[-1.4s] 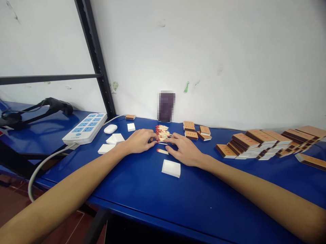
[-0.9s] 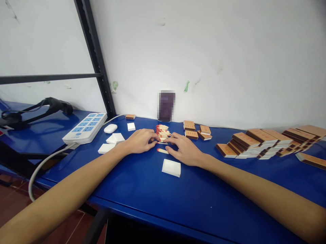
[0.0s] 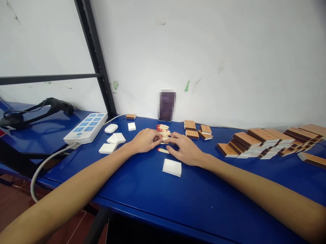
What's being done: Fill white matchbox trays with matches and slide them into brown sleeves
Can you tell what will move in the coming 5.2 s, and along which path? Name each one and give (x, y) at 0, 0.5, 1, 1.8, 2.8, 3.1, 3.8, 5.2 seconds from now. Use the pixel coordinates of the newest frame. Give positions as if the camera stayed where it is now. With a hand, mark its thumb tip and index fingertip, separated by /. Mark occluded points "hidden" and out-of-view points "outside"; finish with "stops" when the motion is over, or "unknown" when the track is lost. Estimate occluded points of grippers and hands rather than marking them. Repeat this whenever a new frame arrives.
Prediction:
left hand: (162, 140)/(159, 144) (160, 141)/(157, 144) (160, 141)/(160, 144) (159, 140)/(160, 142) (159, 141)/(160, 143) (159, 141)/(160, 143) (158, 142)/(160, 144) (163, 149)/(160, 150)
right hand: (168, 147)/(164, 144) (167, 146)/(165, 145) (168, 145)/(165, 142) (168, 145)/(166, 144) (167, 147)/(164, 142) (167, 146)/(164, 142) (168, 145)/(161, 141) (165, 150)/(165, 151)

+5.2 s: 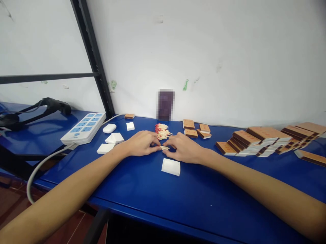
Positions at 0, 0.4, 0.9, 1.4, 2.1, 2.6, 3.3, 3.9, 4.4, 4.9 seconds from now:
small bunch of red-tipped matches: (164, 148) (163, 148) (163, 147) (164, 147) (164, 146) (165, 146) (171, 164) (171, 165) (169, 163) (170, 161)
left hand: (162, 149)/(159, 150) (162, 149)/(159, 147) (163, 149)/(159, 146) (165, 147)/(158, 146) (163, 148)/(159, 145) (165, 149)/(161, 146) (169, 168)/(161, 169) (169, 174)/(166, 165) (168, 172)/(163, 162) (168, 168)/(168, 164)
right hand: (164, 150)/(164, 150) (164, 149)/(165, 151) (165, 148)/(166, 152) (165, 148)/(169, 148) (167, 148)/(169, 148) (168, 148)/(171, 150) (174, 167)/(185, 172) (179, 164)/(184, 171) (182, 164)/(183, 171) (181, 162)/(183, 168)

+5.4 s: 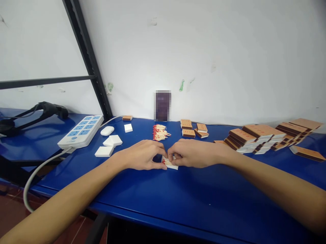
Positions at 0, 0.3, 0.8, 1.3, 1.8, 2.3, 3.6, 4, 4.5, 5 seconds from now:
left hand: (167, 169)/(167, 161) (167, 170)/(165, 164) (157, 141)/(157, 143) (158, 142)/(158, 141) (156, 142)/(157, 140) (155, 144)/(157, 143) (155, 144)/(155, 146) (154, 144)/(153, 145) (157, 146)/(156, 147) (160, 146)/(158, 146)
right hand: (176, 162)/(176, 167) (175, 162)/(175, 170) (168, 141)/(163, 140) (167, 142)/(164, 142) (167, 143)/(166, 145) stops

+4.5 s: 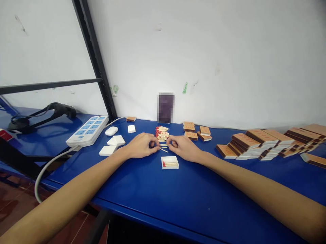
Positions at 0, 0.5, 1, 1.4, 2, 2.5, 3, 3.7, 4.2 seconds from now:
left hand: (159, 148)/(158, 148) (162, 148)/(160, 147) (155, 142)/(157, 142) (158, 142)/(157, 141) (157, 141)/(156, 142) (156, 139)/(156, 140) (156, 139)/(155, 140) (155, 143)/(159, 145) (155, 145)/(158, 146)

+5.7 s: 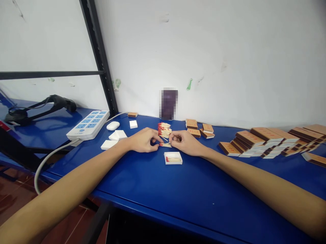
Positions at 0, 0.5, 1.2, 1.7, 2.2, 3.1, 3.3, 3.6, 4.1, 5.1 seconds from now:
left hand: (158, 146)/(165, 146) (158, 146)/(163, 143) (157, 145)/(162, 144) (157, 145)/(162, 144) (157, 144)/(161, 145) (154, 136)/(160, 136) (155, 136)/(159, 136) (155, 137)/(159, 138) (155, 139)/(159, 141) (156, 139)/(163, 139)
right hand: (172, 143)/(172, 145) (173, 141)/(172, 143) (167, 141)/(168, 144) (167, 144)/(168, 145) (167, 145)/(168, 146) (167, 140)/(167, 141) (168, 140)/(167, 141) (168, 141)/(167, 143) (168, 137)/(165, 138) (168, 139)/(169, 143)

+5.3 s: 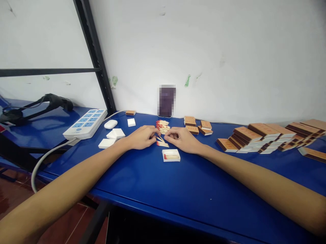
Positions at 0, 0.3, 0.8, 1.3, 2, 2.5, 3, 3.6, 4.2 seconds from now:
small bunch of red-tipped matches: (162, 144) (162, 144) (161, 144) (161, 144) (162, 142) (164, 140) (165, 139) (168, 140) (170, 152)
left hand: (154, 137)/(159, 137) (158, 136)/(160, 138) (158, 139)/(160, 139) (160, 138)/(158, 141) (162, 141)/(158, 142) (164, 142)/(160, 141) (164, 140)/(162, 140) (166, 143)/(163, 143) (168, 163)/(164, 153)
right hand: (165, 137)/(166, 141) (164, 141)/(163, 141) (164, 146)/(162, 140) (163, 147)/(163, 141) (163, 142)/(163, 144) (164, 142)/(166, 143) (165, 141)/(166, 143) (169, 143)/(177, 144) (174, 156)/(179, 158)

